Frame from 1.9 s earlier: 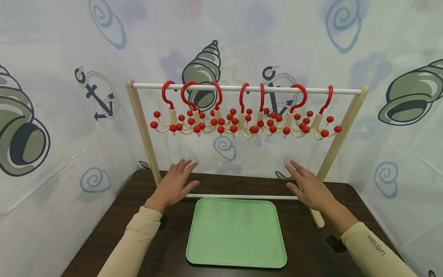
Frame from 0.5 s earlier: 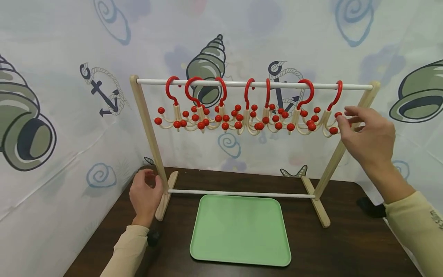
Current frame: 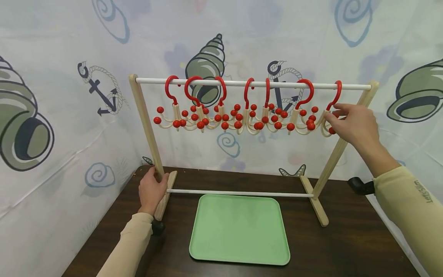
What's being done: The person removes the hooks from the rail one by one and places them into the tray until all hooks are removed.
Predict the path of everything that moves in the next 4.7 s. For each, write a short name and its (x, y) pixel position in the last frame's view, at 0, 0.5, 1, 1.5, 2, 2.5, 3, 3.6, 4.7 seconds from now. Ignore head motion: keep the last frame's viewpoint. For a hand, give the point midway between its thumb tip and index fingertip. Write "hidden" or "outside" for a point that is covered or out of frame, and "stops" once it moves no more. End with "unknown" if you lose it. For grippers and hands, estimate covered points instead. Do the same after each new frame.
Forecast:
red and cream multi-prong hook: (325, 116) (324, 115) (328, 109) (343, 109) (334, 153) (281, 206) (268, 207) stops
right hand: (323, 110) (316, 113) (323, 107) (339, 107) (328, 155) (275, 204) (262, 205) (261, 207) (300, 137)

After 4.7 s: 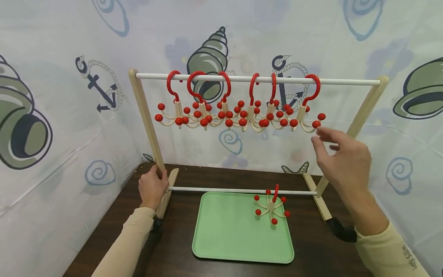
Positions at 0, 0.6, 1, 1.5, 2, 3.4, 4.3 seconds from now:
red and cream multi-prong hook: (302, 112) (303, 112) (301, 111) (309, 106) (325, 117) (282, 232) (278, 230)
right hand: (307, 134) (297, 106) (295, 108) (303, 101) (319, 116) (277, 229) (273, 228)

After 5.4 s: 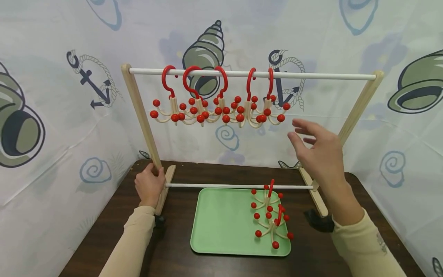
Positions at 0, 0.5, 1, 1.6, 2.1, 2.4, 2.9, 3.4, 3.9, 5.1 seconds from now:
red and cream multi-prong hook: (268, 105) (268, 105) (268, 105) (274, 99) (296, 92) (303, 111) (275, 171) (245, 184) (245, 189) (243, 198)
right hand: (284, 128) (264, 99) (261, 102) (267, 96) (288, 88) (295, 107) (266, 169) (236, 183) (237, 188) (234, 196)

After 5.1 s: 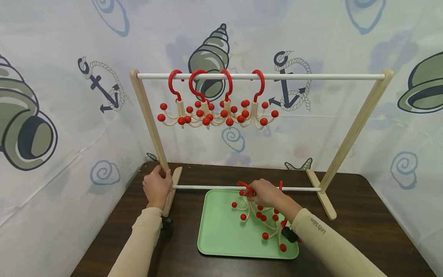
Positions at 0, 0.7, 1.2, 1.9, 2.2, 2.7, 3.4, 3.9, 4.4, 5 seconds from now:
red and cream multi-prong hook: (255, 109) (255, 109) (255, 109) (255, 109) (255, 108) (254, 107) (258, 105) (272, 96) (285, 135) (257, 215)
right hand: (240, 197) (243, 197) (248, 175) (257, 101) (251, 103) (248, 105) (252, 101) (265, 92) (277, 130) (248, 211)

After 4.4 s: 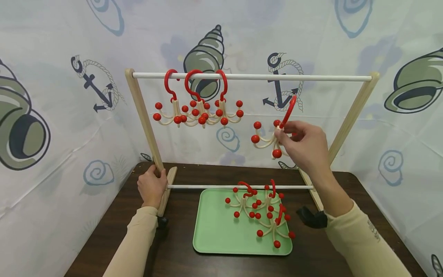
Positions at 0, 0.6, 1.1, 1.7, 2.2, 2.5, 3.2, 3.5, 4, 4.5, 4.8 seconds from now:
red and cream multi-prong hook: (278, 134) (252, 212) (246, 230) (252, 228) (254, 225) stops
right hand: (271, 129) (243, 208) (238, 227) (245, 226) (247, 227) (246, 226) (253, 216) (259, 189) (243, 118) (217, 102) (215, 104)

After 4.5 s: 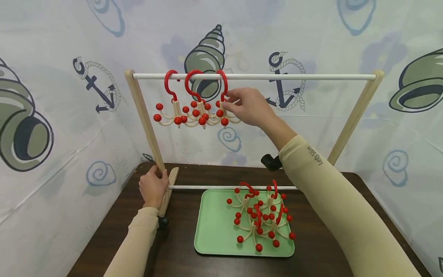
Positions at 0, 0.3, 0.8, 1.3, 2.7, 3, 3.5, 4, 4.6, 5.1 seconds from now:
red and cream multi-prong hook: (224, 107) (223, 107) (226, 105) (234, 106) (241, 125) (241, 145) (221, 184) (219, 194) (222, 197) (224, 197)
right hand: (218, 102) (216, 105) (218, 101) (227, 101) (235, 122) (233, 143) (214, 179) (214, 190) (219, 194) (221, 194)

